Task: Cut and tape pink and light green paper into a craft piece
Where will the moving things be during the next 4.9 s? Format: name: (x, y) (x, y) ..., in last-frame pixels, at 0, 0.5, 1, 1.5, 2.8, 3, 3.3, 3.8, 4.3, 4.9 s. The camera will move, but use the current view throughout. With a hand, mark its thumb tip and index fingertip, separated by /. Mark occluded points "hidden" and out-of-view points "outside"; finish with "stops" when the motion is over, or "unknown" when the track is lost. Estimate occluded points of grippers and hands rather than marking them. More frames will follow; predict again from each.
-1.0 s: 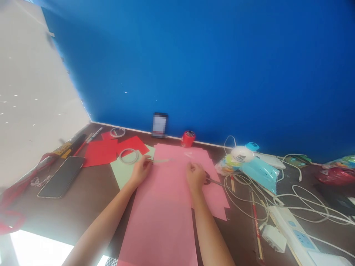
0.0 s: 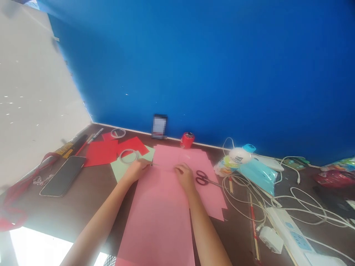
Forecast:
left hand: (148, 165)/(153, 165) (139, 166)/(145, 168) (138, 165)/(143, 168) (138, 165)/(144, 169) (137, 166)/(142, 169) (137, 166)/(141, 169) (137, 166)/(142, 169) (137, 165)/(141, 166) (145, 163)/(143, 165) (144, 163)/(142, 167)

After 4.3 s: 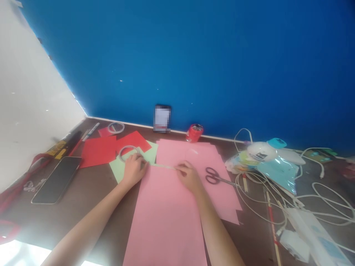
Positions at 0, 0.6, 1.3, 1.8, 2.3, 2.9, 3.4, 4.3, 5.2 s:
left hand: (147, 162)/(145, 163) (146, 162)/(145, 166) (147, 162)/(145, 166) (147, 162)/(145, 166) (146, 162)/(144, 166) (147, 162)/(144, 166) (146, 162)/(145, 163) (148, 177)/(154, 164) (156, 178)/(154, 165)

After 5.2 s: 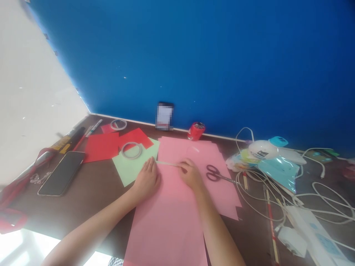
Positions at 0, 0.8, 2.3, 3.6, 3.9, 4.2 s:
left hand: (158, 174)/(156, 161) (166, 176)/(165, 161) (167, 179)/(165, 162) (159, 174)/(159, 160) (145, 162)/(144, 152) (133, 158)/(136, 156)
right hand: (182, 167)/(175, 166) (182, 167)/(175, 165) (172, 169)/(168, 163) (186, 164)/(183, 164) (184, 165)/(180, 163) (184, 165)/(180, 162)

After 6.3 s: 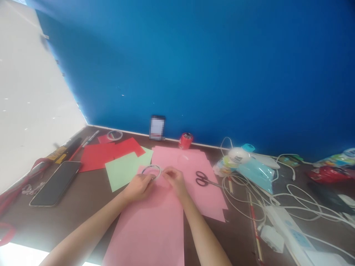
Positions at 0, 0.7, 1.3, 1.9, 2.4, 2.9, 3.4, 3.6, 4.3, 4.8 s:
white tape roll: (151, 173) (140, 163) (100, 152) (99, 155) stops
light green paper square: (123, 171) (123, 171) (123, 171) (125, 175) (124, 143) (143, 169) (151, 177) (151, 191) (148, 187) (150, 187)
red paper sheet: (97, 157) (97, 157) (90, 150) stops
left hand: (152, 180)/(154, 179) (144, 169)/(145, 168) (106, 159)/(106, 153) (127, 162)/(120, 162) (124, 159)/(127, 152) (155, 192)/(162, 188) (142, 171)/(147, 164) (143, 168)/(143, 157) (143, 168)/(144, 165) (143, 168)/(145, 166)
right hand: (163, 173)/(164, 175) (179, 166)/(177, 163) (186, 166)/(184, 165) (181, 166)/(179, 166) (176, 169)/(174, 167) (164, 171)/(165, 167) (167, 171)/(165, 169) (166, 171)/(164, 170) (165, 171)/(166, 166) (167, 170)/(168, 169)

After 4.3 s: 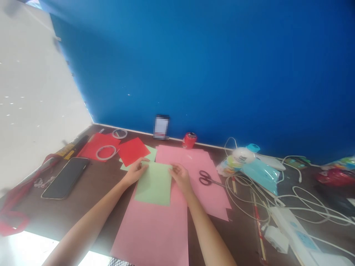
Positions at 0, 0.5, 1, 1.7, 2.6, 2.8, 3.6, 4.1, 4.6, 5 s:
light green paper square: (154, 183) (156, 182) (156, 185) (155, 188) (155, 187) (155, 190) (155, 197) (155, 198) (151, 191) (152, 188)
left hand: (148, 166)/(149, 163) (148, 166)/(149, 164) (146, 165)/(148, 164) (149, 166)/(149, 167) (149, 167)/(151, 166) (152, 169)/(152, 169) (155, 176)/(156, 175) (155, 176)/(155, 175) (149, 170)/(150, 169) (143, 160)/(147, 163)
right hand: (169, 169)/(170, 164) (171, 168)/(172, 167) (173, 169)/(171, 169) (173, 169)/(172, 171) (168, 171)/(169, 172) (167, 172)/(167, 173) (162, 177)/(160, 178) (161, 176)/(159, 181) (167, 174)/(166, 177) (169, 172)/(168, 176)

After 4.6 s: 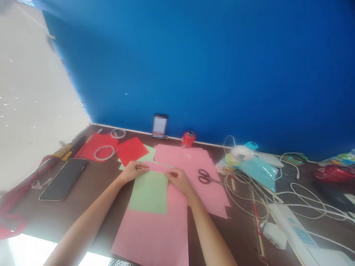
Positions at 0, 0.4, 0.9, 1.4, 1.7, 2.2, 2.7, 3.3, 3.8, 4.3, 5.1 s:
light green paper square: (150, 191) (150, 188) (155, 187) (188, 192) (192, 191) stops
left hand: (148, 169)/(149, 168) (142, 159)/(146, 163) (148, 166)/(147, 170) (172, 182)/(176, 175) (183, 191)/(182, 179) (184, 190)/(182, 177) (184, 189)/(183, 176) (185, 192)/(182, 183) (185, 193)/(181, 184) (187, 189)/(187, 172) (189, 187)/(187, 171)
right hand: (165, 173)/(165, 176) (168, 171)/(167, 175) (173, 171)/(174, 175) (198, 173)/(201, 178) (204, 172)/(205, 178) (203, 172)/(205, 178) (195, 177)/(187, 171) (195, 177)/(187, 173) (195, 177)/(188, 173) (195, 176)/(188, 174) (205, 172)/(200, 171)

